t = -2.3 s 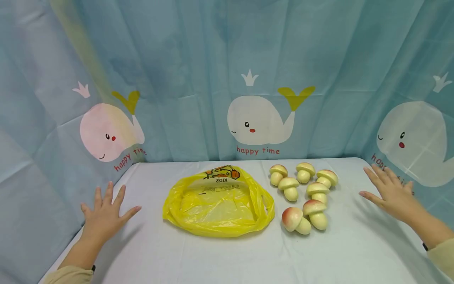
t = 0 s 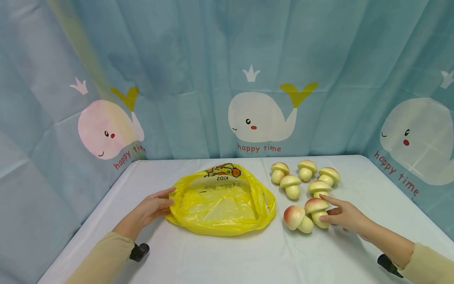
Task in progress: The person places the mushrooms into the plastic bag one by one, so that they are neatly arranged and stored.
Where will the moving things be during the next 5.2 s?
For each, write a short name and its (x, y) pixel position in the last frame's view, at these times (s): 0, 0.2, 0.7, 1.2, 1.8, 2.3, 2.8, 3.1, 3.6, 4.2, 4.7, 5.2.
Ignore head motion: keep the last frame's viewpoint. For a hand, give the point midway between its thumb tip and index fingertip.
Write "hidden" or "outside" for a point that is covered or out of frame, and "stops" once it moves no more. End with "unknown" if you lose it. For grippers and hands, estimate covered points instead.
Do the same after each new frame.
cream mushroom with reddish cap: (317, 212) (317, 212) (319, 213) (320, 200) (307, 187) (294, 180) (282, 175) (274, 174) (264, 172) (251, 170) (238, 170) (229, 171)
right hand: (318, 207) (317, 207) (320, 208) (322, 196) (310, 183) (297, 175) (283, 171) (275, 171) (265, 170) (250, 167) (237, 168) (226, 168)

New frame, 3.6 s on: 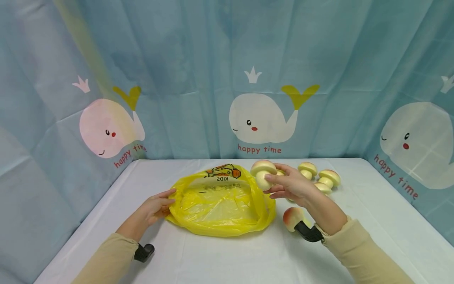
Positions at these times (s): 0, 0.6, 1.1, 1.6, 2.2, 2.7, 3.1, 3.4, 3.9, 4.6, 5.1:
cream mushroom with reddish cap: (264, 174) (251, 171) (238, 171) (229, 172) (219, 173) (213, 176) (209, 180) (205, 184) (199, 188) stops
right hand: (265, 171) (250, 168) (237, 169) (227, 169) (215, 171) (209, 174) (205, 180) (200, 188) (194, 193) (192, 191) (196, 188)

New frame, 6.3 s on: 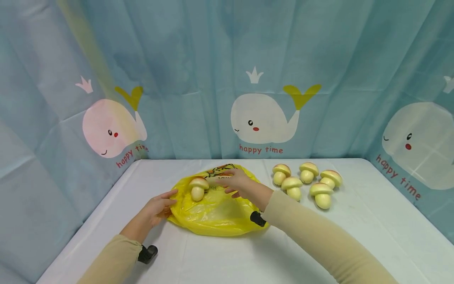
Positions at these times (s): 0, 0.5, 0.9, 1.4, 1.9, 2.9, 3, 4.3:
right hand: (215, 177) (231, 174) (242, 175) (255, 178) (267, 185) (287, 212) (288, 214) (288, 217)

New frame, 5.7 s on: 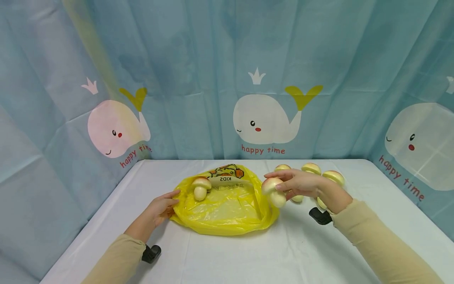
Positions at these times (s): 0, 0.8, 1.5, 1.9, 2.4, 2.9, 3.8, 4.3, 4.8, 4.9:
cream mushroom with red-topped cap: (274, 192) (260, 183) (247, 176) (239, 174) (230, 176) (224, 184) stops
right hand: (266, 185) (251, 180) (240, 172) (232, 171) (224, 173) (219, 185) stops

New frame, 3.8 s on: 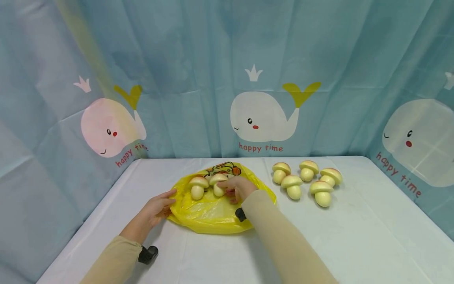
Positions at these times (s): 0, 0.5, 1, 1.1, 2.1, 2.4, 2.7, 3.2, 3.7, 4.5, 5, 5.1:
right hand: (216, 186) (218, 186) (219, 186) (218, 186) (240, 174) (256, 172) (273, 172) (295, 172) (312, 172) (324, 180) (320, 186) (321, 186)

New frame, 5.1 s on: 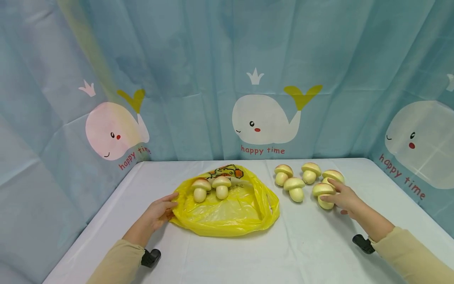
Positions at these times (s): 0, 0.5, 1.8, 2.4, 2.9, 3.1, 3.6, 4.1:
cream mushroom with pale cap: (324, 196) (324, 196) (316, 188) (299, 186) (291, 187) (285, 187) (277, 186) (268, 183)
right hand: (323, 189) (322, 190) (317, 185) (302, 182) (292, 183) (287, 183) (278, 182) (268, 178)

